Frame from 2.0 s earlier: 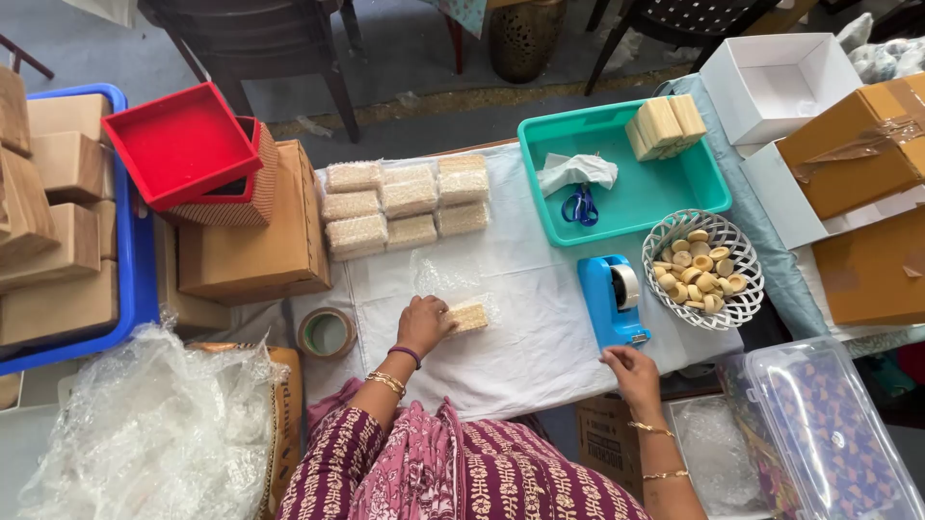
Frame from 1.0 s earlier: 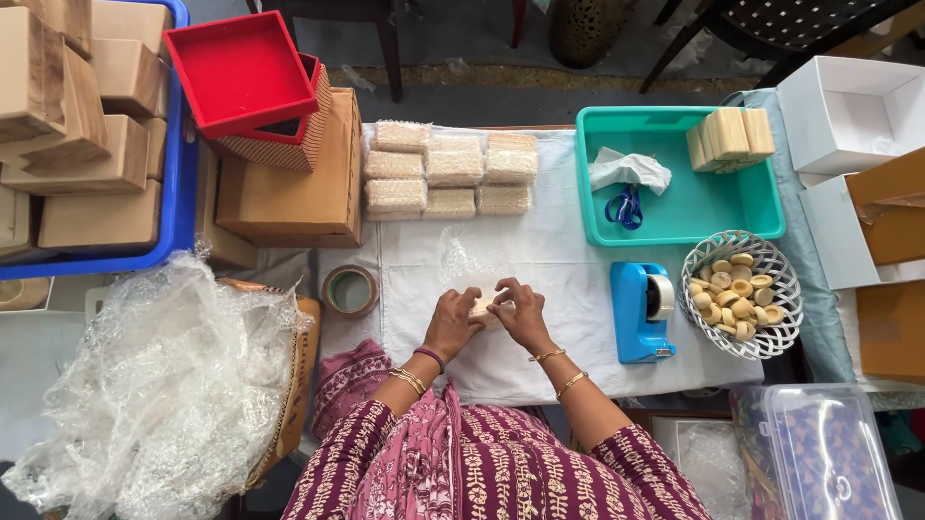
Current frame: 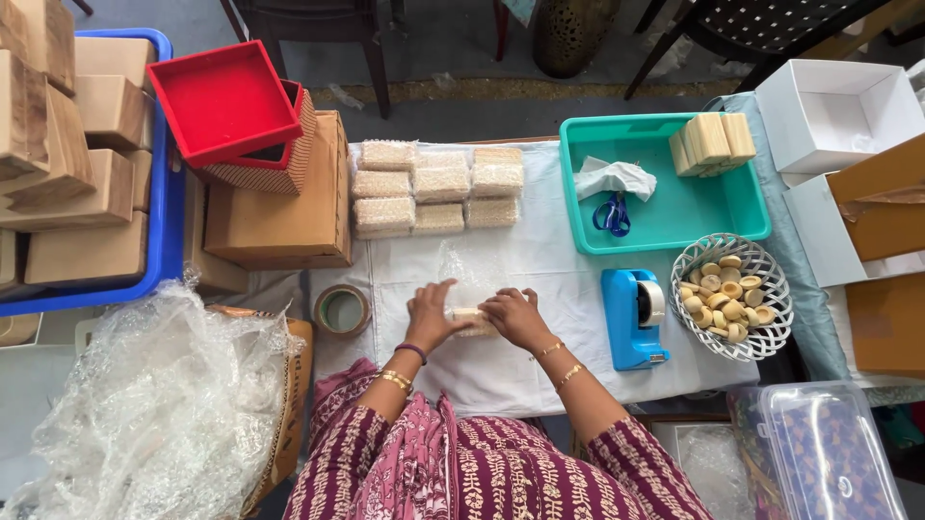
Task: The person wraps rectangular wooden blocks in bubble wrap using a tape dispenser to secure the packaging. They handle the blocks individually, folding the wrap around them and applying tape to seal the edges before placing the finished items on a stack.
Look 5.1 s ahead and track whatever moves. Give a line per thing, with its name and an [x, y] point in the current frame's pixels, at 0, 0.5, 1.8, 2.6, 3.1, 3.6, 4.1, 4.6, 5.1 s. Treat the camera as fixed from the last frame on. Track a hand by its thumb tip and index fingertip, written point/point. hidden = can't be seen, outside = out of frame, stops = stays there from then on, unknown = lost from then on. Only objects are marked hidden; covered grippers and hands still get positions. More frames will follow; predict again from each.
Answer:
wooden block in bubble wrap: [471, 319] [474, 309] [463, 264] [465, 278] [470, 285] stops
strip of clear tape: hidden hidden hidden hidden hidden hidden [655, 327] [649, 360] [650, 356]
left hand: [472, 324]/[455, 282] [465, 334]/[456, 302] [459, 273]/[447, 257] [462, 296]/[453, 256] [462, 304]/[461, 279] [458, 312]/[466, 292] [458, 310]/[465, 295] [463, 311]/[469, 279] [455, 309]/[472, 288]
right hand: [487, 317]/[480, 307] [492, 324]/[482, 295] [474, 281]/[472, 253] [480, 290]/[470, 260] [484, 294]/[477, 276] [653, 301]/[659, 298] [663, 334]/[667, 339] [654, 360]/[654, 361] [655, 358]/[655, 357]

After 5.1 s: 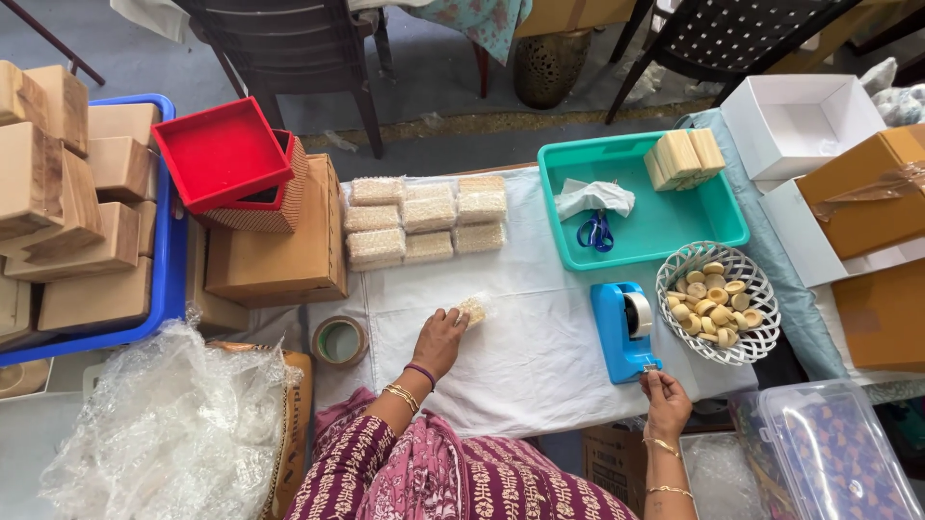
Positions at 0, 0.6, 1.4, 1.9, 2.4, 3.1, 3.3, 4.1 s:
strip of clear tape: [647, 370] [650, 381] [477, 311] hidden hidden hidden hidden hidden
strip of clear tape: hidden hidden hidden hidden hidden [649, 343] [649, 369] [471, 335]
left hand: [451, 334]/[467, 312] [453, 334]/[468, 313] [456, 336]/[468, 316] [453, 335]/[467, 314] [452, 344]/[447, 317] [448, 340]/[445, 323] [444, 343]/[445, 329] [445, 344]/[445, 305]
right hand: [653, 372]/[653, 371] [650, 381]/[652, 381] [477, 309]/[482, 308] [499, 323]/[505, 294] [528, 335]/[532, 314] [657, 349]/[661, 352] [651, 365]/[654, 363] [470, 341]/[471, 337]

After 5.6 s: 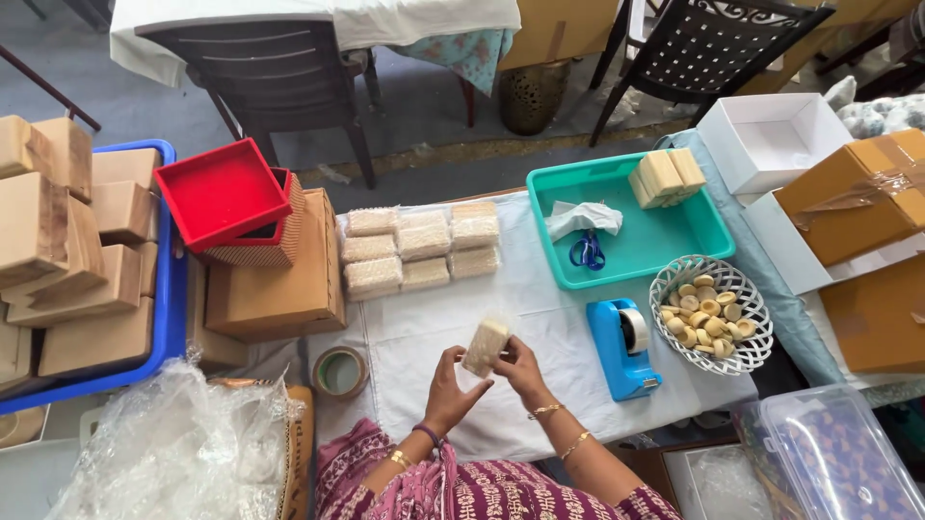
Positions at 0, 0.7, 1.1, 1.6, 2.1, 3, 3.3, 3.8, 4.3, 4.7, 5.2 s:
left hand: [490, 381]/[464, 351] [479, 349]/[476, 344] [483, 352]/[476, 346] [477, 349]/[482, 345] [478, 344]/[475, 344] [482, 359]/[486, 341] [484, 357]/[484, 345] [480, 351]/[487, 347] [480, 355]/[484, 349] [484, 361]/[490, 350] [484, 360]/[483, 346]

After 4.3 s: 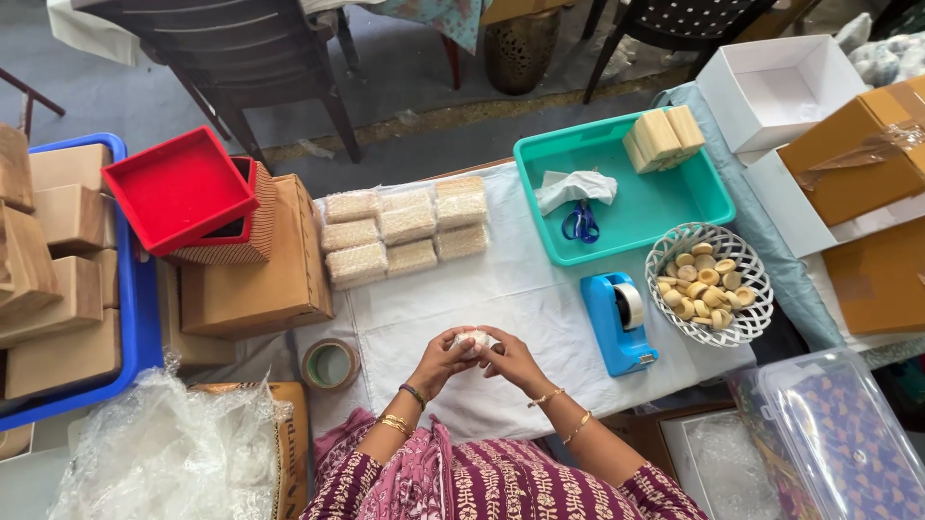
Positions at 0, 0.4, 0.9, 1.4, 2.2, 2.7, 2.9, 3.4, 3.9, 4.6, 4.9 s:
strip of clear tape: hidden hidden hidden [641, 349] [640, 371] [555, 378] [488, 344] [485, 334] hidden hidden hidden
left hand: [470, 339]/[475, 331] [474, 345]/[481, 332] [475, 343]/[473, 328] [472, 342]/[464, 332] [468, 338]/[462, 326] [469, 342]/[471, 324] [474, 339]/[473, 321] [478, 330]/[475, 328] [480, 328]/[476, 308] [471, 352]/[462, 326] [473, 349]/[465, 323]
right hand: [479, 347]/[481, 328] [482, 347]/[477, 331] [482, 343]/[478, 329] [645, 345]/[651, 346] [643, 365]/[643, 366] [556, 373]/[556, 374] [489, 346]/[488, 348] [481, 338]/[486, 341] [478, 335]/[496, 333] [490, 333]/[489, 314] [474, 351]/[478, 323]

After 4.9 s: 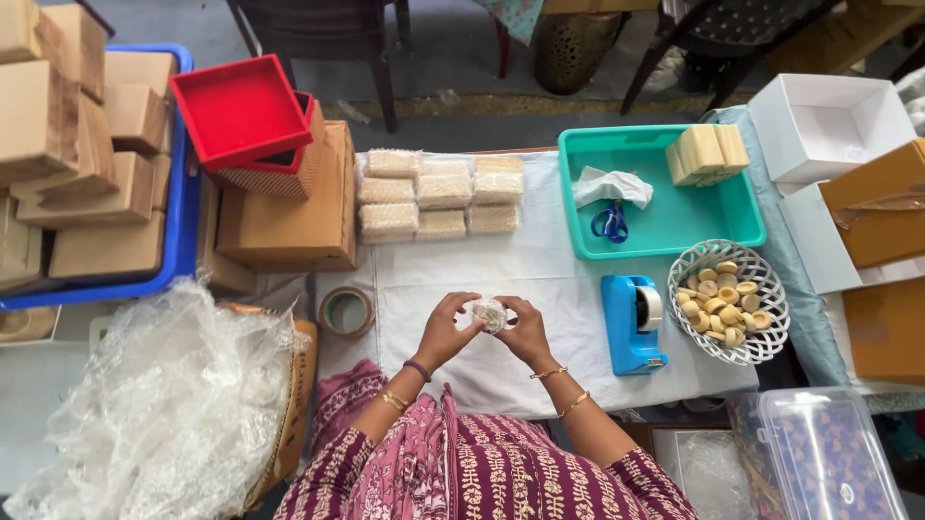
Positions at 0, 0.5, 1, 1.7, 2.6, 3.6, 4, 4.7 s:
left hand: [484, 323]/[480, 297] [479, 321]/[485, 312] [484, 333]/[487, 328] [480, 330]/[463, 285] [466, 304]/[481, 298] [486, 316]/[479, 309] [492, 320]/[486, 310] [484, 323]/[489, 313]

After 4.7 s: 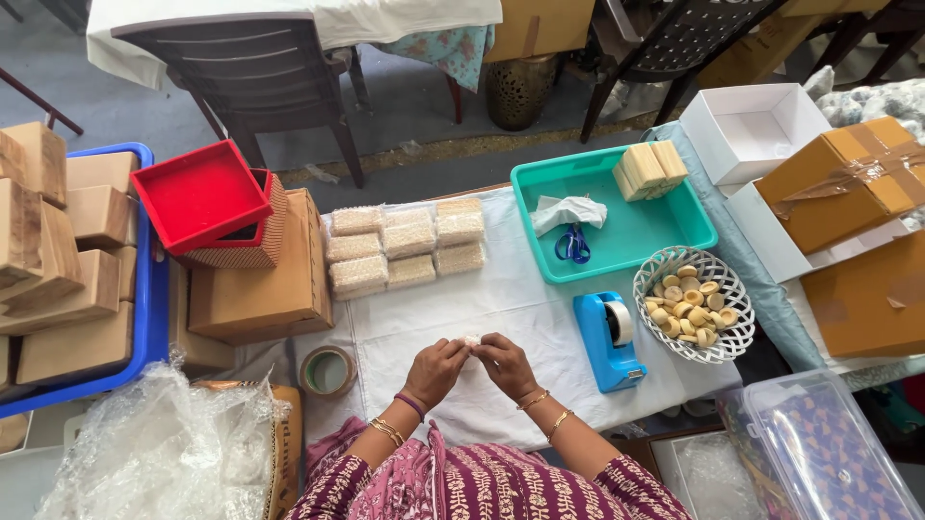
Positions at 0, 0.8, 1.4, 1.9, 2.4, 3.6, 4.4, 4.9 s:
strip of clear tape: hidden hidden [632, 353] [637, 378] [644, 415] [471, 344] hidden hidden
right hand: [475, 352]/[474, 347] [631, 358]/[633, 359] [641, 354]/[643, 354] [638, 374]/[638, 373] [646, 407]/[650, 408] [472, 347]/[477, 339] [475, 351]/[492, 349] [484, 348]/[476, 336]

